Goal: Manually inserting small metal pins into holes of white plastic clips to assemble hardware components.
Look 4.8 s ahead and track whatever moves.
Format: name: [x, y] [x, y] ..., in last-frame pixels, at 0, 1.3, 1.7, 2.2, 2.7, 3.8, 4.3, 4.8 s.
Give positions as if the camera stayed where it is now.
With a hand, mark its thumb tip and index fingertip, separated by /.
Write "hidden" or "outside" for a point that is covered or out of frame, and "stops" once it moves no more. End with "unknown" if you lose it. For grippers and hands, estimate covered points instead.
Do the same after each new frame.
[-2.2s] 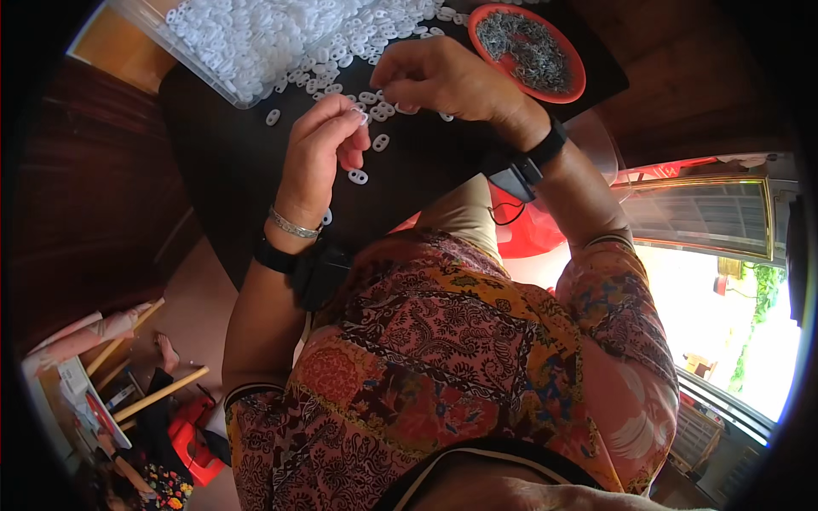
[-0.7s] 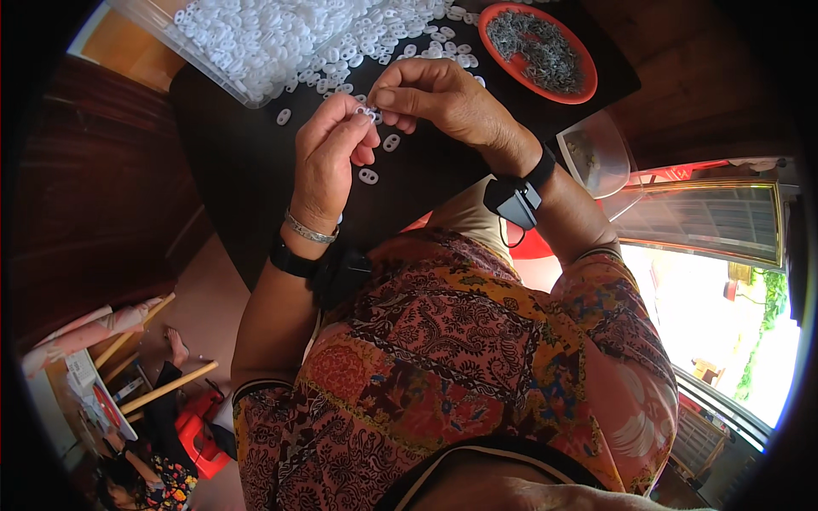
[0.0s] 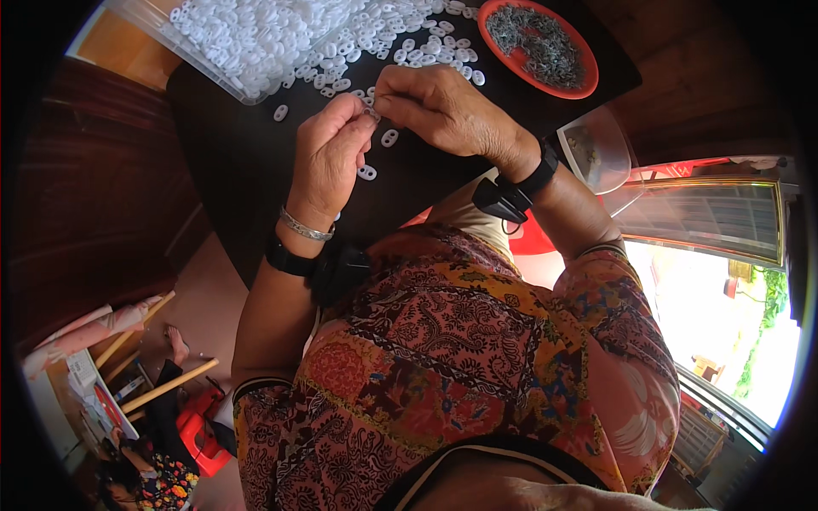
white plastic clip insert: [373, 116] [323, 92] [338, 100] [363, 113] [366, 120] [373, 119] [393, 133] [400, 151]
white oval two-hole clip shell: [390, 138] [392, 139] [388, 106] [380, 96] [380, 97] [373, 109] [391, 120] [398, 140]
left hand: [368, 116]/[370, 129] [311, 92]/[324, 104] [330, 100]/[341, 114] [357, 112]/[362, 127] [362, 118]/[367, 131] [366, 116]/[377, 126] [384, 125]/[389, 144] [386, 137]/[396, 152]
right hand: [385, 109]/[390, 109] [397, 142]/[395, 128] [398, 105]/[389, 100] [393, 92]/[384, 88] [390, 98]/[386, 91] [377, 135]/[378, 104] [397, 147]/[394, 107] [399, 167]/[399, 118]

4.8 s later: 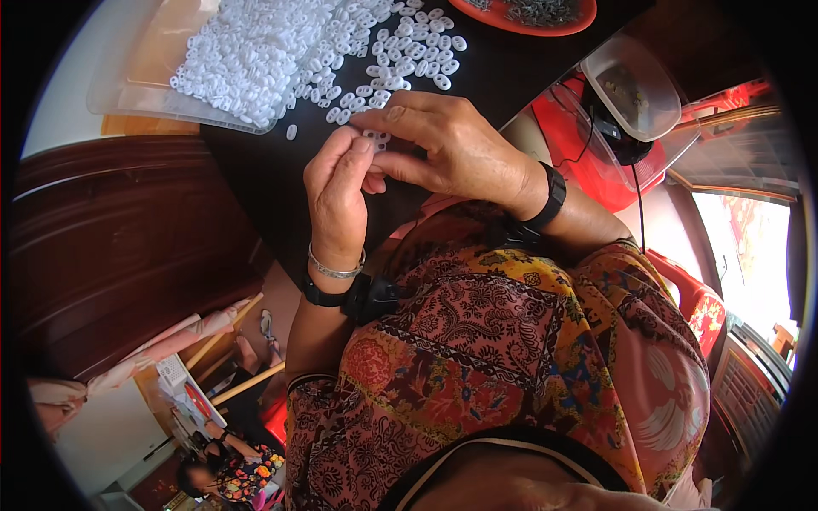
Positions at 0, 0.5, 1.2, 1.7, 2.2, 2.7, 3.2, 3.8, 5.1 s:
white plastic clip insert: [378, 146] hidden hidden hidden [346, 136] [348, 168] [345, 191] [339, 195] [351, 168]
white oval two-hole clip shell: [376, 135] hidden hidden hidden [341, 128] [342, 158] [337, 182] [333, 183] [348, 161]
left hand: [361, 137]/[381, 145] [358, 130]/[385, 136] [335, 131]/[362, 137] [340, 130]/[364, 132] [321, 132]/[351, 132] [345, 176]/[337, 151] [351, 202]/[329, 166] [345, 199]/[322, 166] [349, 177]/[339, 155]
right hand: [381, 161]/[360, 118] [387, 151]/[368, 126] [362, 144]/[335, 131] [364, 143]/[340, 130] [355, 150]/[333, 114] [357, 177]/[336, 150] [357, 196]/[336, 170] [354, 191]/[339, 169] [359, 152]/[344, 141]

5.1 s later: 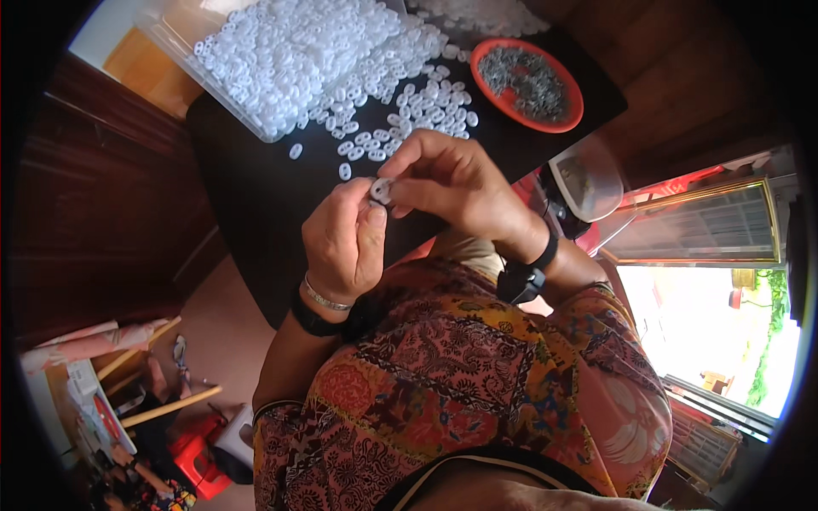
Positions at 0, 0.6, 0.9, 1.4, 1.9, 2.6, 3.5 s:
white plastic clip insert: hidden hidden hidden hidden [323, 127] [327, 165] [329, 167]
left hand: [373, 206]/[367, 183] [240, 176]/[249, 169] [244, 173]/[252, 170] [292, 164]/[301, 164] [306, 161]/[318, 160] [324, 169]/[333, 171] [324, 171]/[336, 178]
right hand: [400, 185]/[390, 170] [336, 65]/[331, 57] [344, 120]/[336, 115] [350, 121]/[345, 118] [338, 125]/[333, 123] [338, 167]/[335, 160] [345, 175]/[347, 166]

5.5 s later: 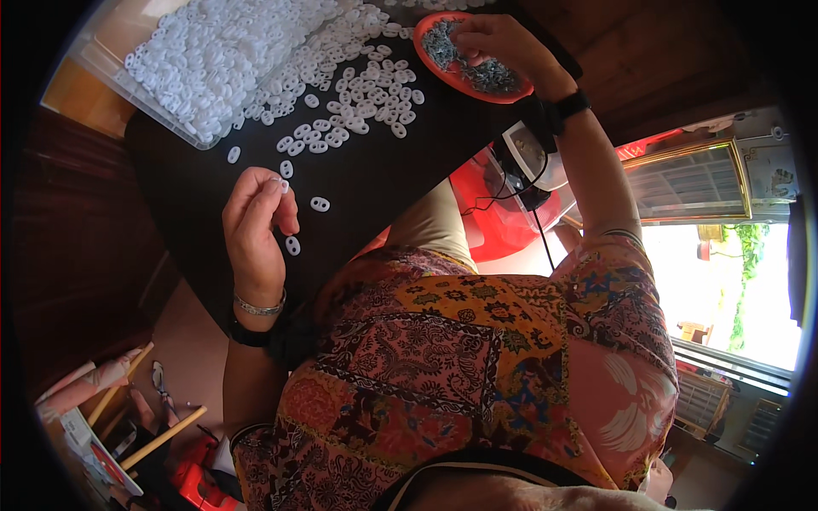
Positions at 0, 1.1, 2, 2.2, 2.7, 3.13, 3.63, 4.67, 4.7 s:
white plastic clip insert: hidden [290, 181] [290, 180] [290, 180] [299, 186] [289, 183] [295, 184] [257, 175] [257, 175]
small metal spring pin: hidden hidden [286, 169] [285, 169] [288, 171] [290, 172] [294, 174] [256, 163] [256, 163]
right hand: [457, 37]/[460, 44] [281, 164]/[300, 173] [290, 159]/[304, 165] [290, 161]/[305, 165] [294, 172]/[311, 169] [296, 153]/[302, 155] [305, 172]/[297, 168] [329, 201]/[318, 190] [329, 202]/[319, 191]

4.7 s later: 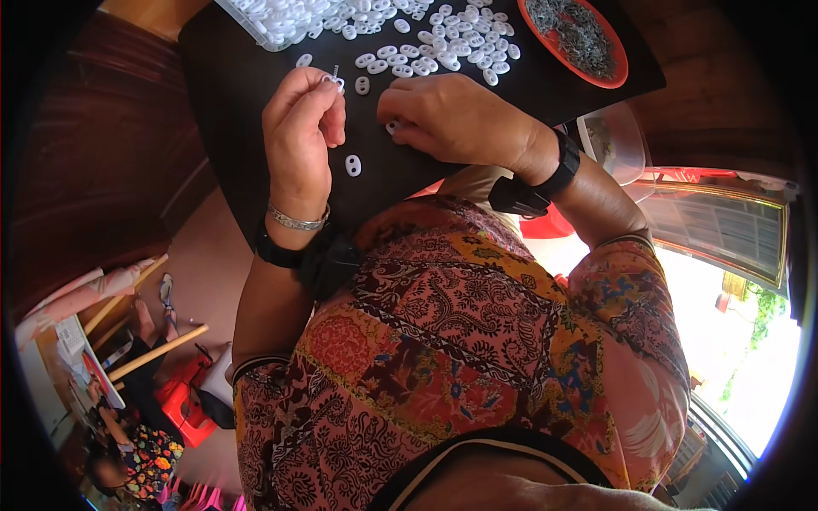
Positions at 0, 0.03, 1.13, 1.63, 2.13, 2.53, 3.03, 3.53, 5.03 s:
white oval two-hole clip shell: [395, 128] [395, 128] [407, 115] [366, 68] [364, 68] [364, 69] [354, 80] [369, 89] [381, 107]
white plastic clip insert: [334, 83] [334, 83] [341, 85] [354, 91] [354, 93] [357, 94] [352, 91] [366, 102] [377, 113]
small metal spring pin: [336, 70] [336, 70] [344, 74] [357, 80] [357, 82] [360, 83] hidden hidden hidden
left hand: [329, 83]/[338, 92] [330, 83]/[339, 93] [335, 86]/[344, 96] [347, 91]/[353, 104] [347, 90]/[353, 106] [350, 93]/[356, 108] [346, 89]/[354, 107] [346, 83]/[359, 104] [362, 95]/[373, 118]
right hand: [401, 131]/[392, 116] [401, 131]/[394, 117] [415, 117]/[409, 105] [380, 59]/[364, 59] [374, 68]/[366, 61] [374, 72]/[364, 62] [363, 97]/[355, 75] [368, 114]/[364, 84] [376, 121]/[376, 103]

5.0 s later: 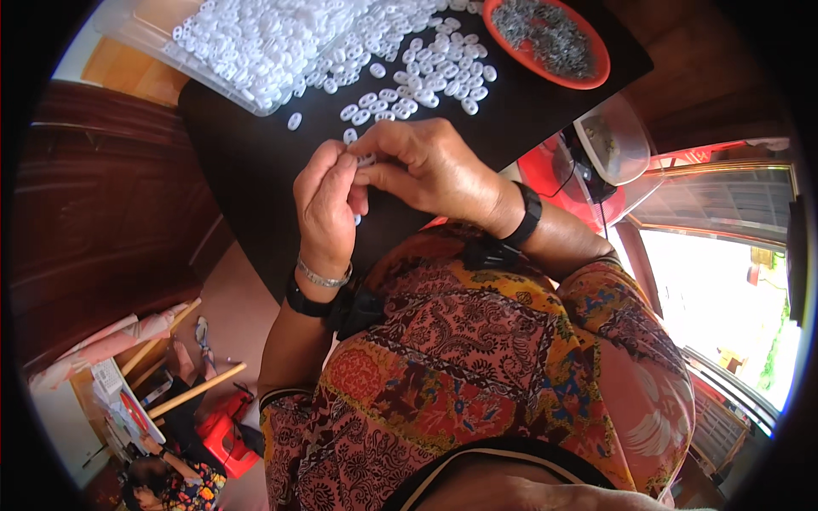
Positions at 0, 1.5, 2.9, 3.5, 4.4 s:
left hand: [347, 150]/[362, 170] [247, 95]/[258, 102] [321, 96]/[326, 102] [313, 91]/[326, 100] [350, 91]/[372, 98]
right hand: [364, 173]/[362, 156] [354, 71]/[343, 64] [363, 65]/[358, 61] [367, 64]/[371, 58] [379, 94]/[375, 83]

